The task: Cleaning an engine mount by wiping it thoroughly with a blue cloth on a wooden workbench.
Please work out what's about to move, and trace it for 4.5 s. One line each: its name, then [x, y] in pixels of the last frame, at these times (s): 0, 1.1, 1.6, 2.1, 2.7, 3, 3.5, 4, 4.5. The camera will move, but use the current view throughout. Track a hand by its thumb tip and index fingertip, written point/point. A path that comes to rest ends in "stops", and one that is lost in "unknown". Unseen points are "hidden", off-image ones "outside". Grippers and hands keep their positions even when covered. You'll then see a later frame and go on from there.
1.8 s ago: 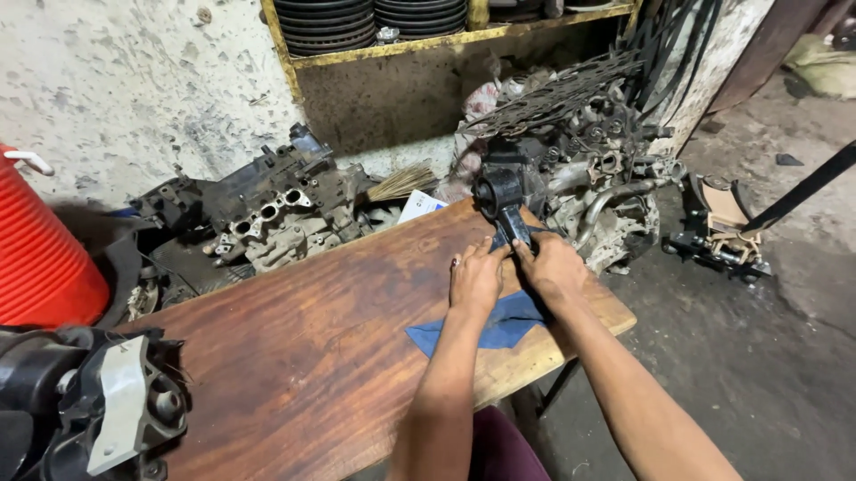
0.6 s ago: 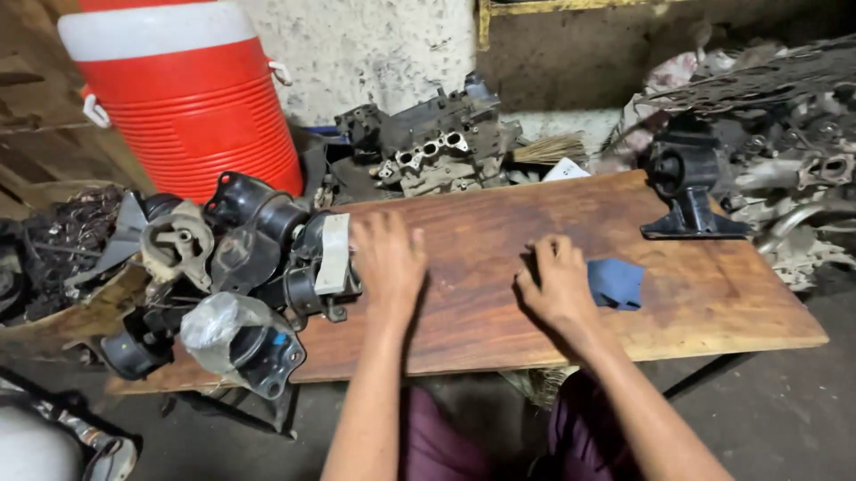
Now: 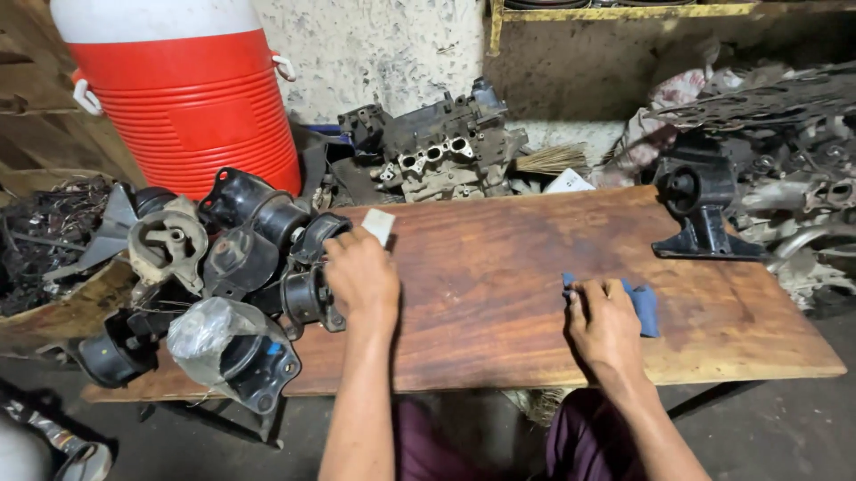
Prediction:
silver engine mount: [372, 238] [510, 260] [505, 273] [502, 265] [494, 236] [496, 233] [491, 215] [500, 241] [499, 235]
blue cloth: [629, 305] [561, 271] [546, 270] [529, 279] [562, 291] [562, 288] [565, 287] [553, 293] [566, 292]
left hand: [384, 261]/[361, 244] [539, 288]/[479, 240] [527, 341]/[473, 246] [526, 293]/[480, 247] [507, 258]/[493, 237] [503, 263]/[487, 241] [499, 257]/[479, 233] stops
right hand: [574, 297]/[577, 290] [586, 242]/[589, 236] [564, 238]/[564, 233] [535, 259]/[531, 242] [488, 293]/[482, 266] [482, 307]/[487, 268] [467, 286]/[479, 239] [488, 335]/[494, 295] [477, 308]/[488, 264]

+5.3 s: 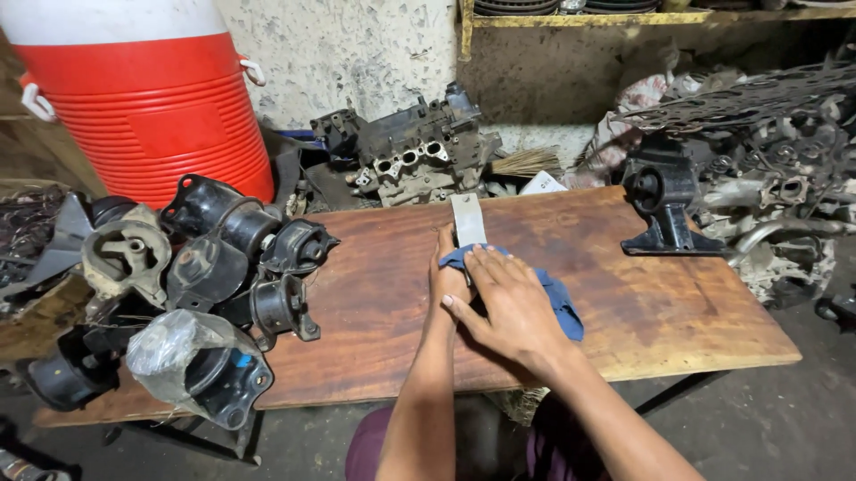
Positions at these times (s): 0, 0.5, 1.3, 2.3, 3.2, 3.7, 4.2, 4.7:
silver engine mount: [468, 227] hidden hidden [463, 204] [461, 216] [463, 211] [464, 207] [465, 204]
blue cloth: [548, 293] [538, 279] [539, 281] [536, 279] [523, 271] [540, 275] stops
left hand: [472, 238]/[464, 219] [456, 231]/[466, 208] [445, 232]/[453, 210] [455, 239]/[462, 212] [462, 245]/[456, 212] [469, 253]/[454, 216] [426, 310]/[405, 269] [481, 270]/[451, 222]
right hand: [451, 307]/[467, 258] [423, 264]/[453, 212] [421, 248]/[447, 202] [418, 268]/[448, 213] [417, 298]/[447, 244] [423, 236]/[443, 193] [427, 238]/[456, 194] [428, 260]/[464, 218]

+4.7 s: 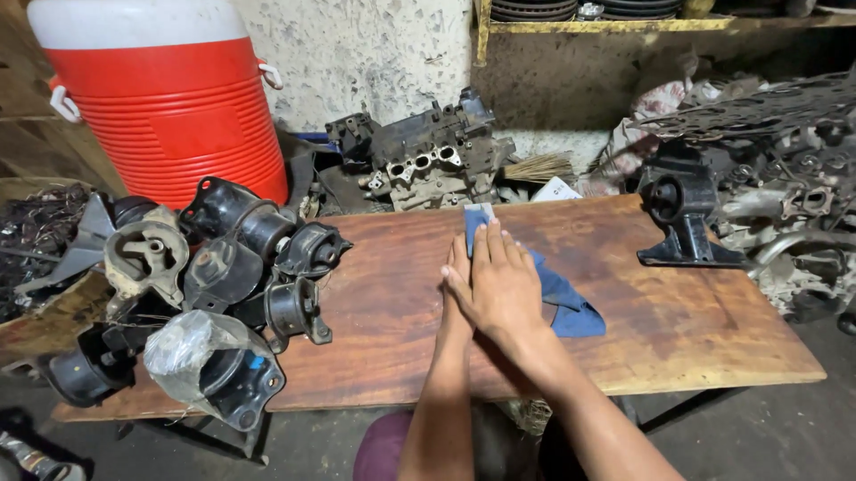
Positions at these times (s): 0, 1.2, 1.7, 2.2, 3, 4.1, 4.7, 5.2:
silver engine mount: [483, 214] [488, 291] [482, 233] [484, 255] [462, 259] [505, 270] [523, 265] [499, 271]
blue cloth: [556, 294] [570, 299] [558, 296] [524, 293] [549, 277] [536, 298] [549, 289] [581, 290]
left hand: [499, 282]/[468, 233] [496, 281]/[469, 239] [478, 260]/[471, 241] [509, 286]/[475, 243] [491, 254]/[455, 235] [525, 228]/[488, 247] [540, 252]/[516, 234] [514, 232]/[501, 231]
right hand: [445, 272]/[483, 230] [450, 246]/[468, 203] [465, 300]/[479, 252] [551, 294]/[535, 262] [577, 256]/[576, 267] [518, 267]/[526, 259] [545, 243]/[550, 230] [619, 227]/[612, 230]

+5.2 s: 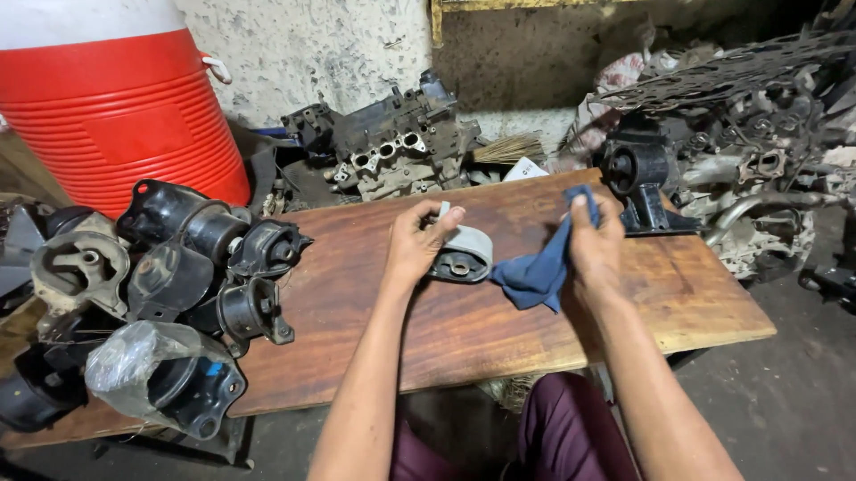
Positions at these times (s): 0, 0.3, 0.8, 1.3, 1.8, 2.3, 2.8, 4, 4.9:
silver engine mount: [460, 253] [458, 248] [427, 255] [429, 251] [414, 229] [417, 236] [438, 240] [414, 204] hidden
blue cloth: [542, 266] [566, 246] [518, 266] [524, 261] [514, 268] [518, 267] [526, 273] [497, 257] [498, 251]
left hand: [471, 213]/[459, 213] [451, 203]/[455, 200] [418, 209]/[441, 204] [424, 207]/[439, 198] [401, 201]/[440, 197] [408, 207]/[440, 197] [419, 209]/[439, 203] [418, 218]/[422, 216] [401, 204]/[418, 201]
right hand: [574, 200]/[568, 203] [632, 147]/[628, 154] [437, 278]/[434, 232] [434, 274]/[429, 218] [435, 295]/[417, 240] [434, 258]/[418, 224] [442, 214]/[442, 196] [408, 240]/[419, 213] [386, 238]/[410, 204]

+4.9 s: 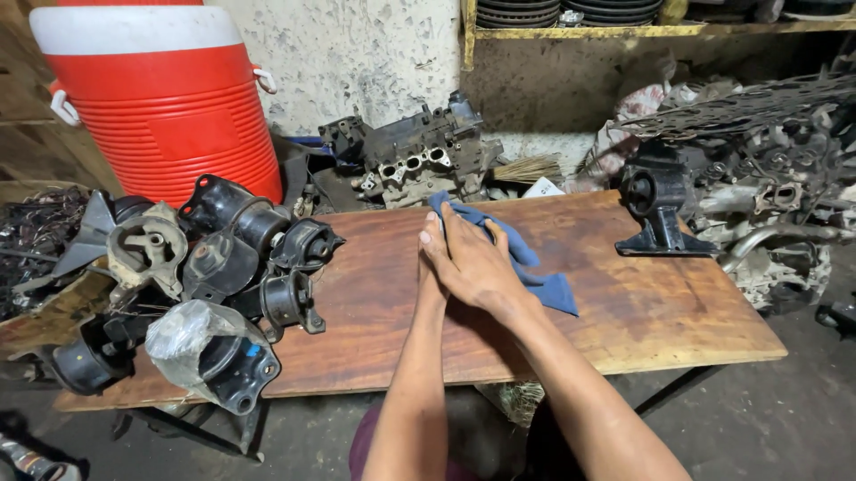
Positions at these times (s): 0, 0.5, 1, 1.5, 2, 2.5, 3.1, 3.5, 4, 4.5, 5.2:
silver engine mount: hidden hidden [474, 257] [455, 238] [441, 242] [443, 251] [445, 251] [446, 252] [450, 252] [439, 248] [432, 252]
blue cloth: [523, 255] [518, 252] [521, 255] [551, 285] [515, 270] [533, 284] [512, 280] [511, 283] [507, 275] [500, 281] [498, 284]
left hand: [434, 208]/[448, 208] [431, 209]/[451, 202] [437, 217]/[468, 212] [430, 219]/[438, 222] [405, 208]/[450, 225] [408, 206]/[431, 211] [412, 205]/[455, 227] [402, 207]/[447, 230] [403, 198]/[451, 219] [385, 212]/[425, 210] [385, 222]/[405, 210]
right hand: [423, 236]/[443, 209] [452, 275]/[449, 247] [533, 246]/[539, 232] [464, 276]/[461, 235] [461, 295]/[466, 251] [440, 289]/[442, 237] [458, 308]/[467, 259] [460, 321]/[477, 277] [517, 265]/[520, 260] [477, 279]/[472, 271] [475, 291]/[473, 293]

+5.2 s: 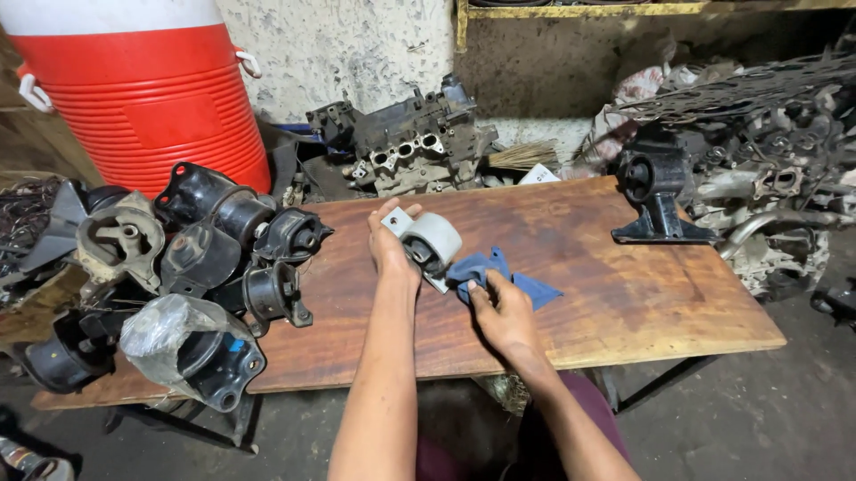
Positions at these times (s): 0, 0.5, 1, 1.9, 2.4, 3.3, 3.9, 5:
silver engine mount: [427, 243] [439, 245] [461, 246] [451, 260] [433, 255] [440, 245] [442, 254] [448, 256]
blue cloth: [495, 275] [488, 242] [511, 256] [533, 202] [507, 260] [510, 261] [514, 271] [515, 272]
left hand: [377, 212]/[398, 199] [414, 194]/[426, 195] [465, 186]/[463, 214] [418, 203]/[439, 232] [423, 203]/[432, 234] [420, 204]/[436, 234] stops
right hand: [470, 283]/[468, 285] [454, 251]/[469, 238] [451, 253]/[465, 225] [557, 202]/[562, 187] [428, 258]/[446, 226] [431, 253]/[458, 220] [427, 276]/[467, 250] [478, 293]/[485, 284]

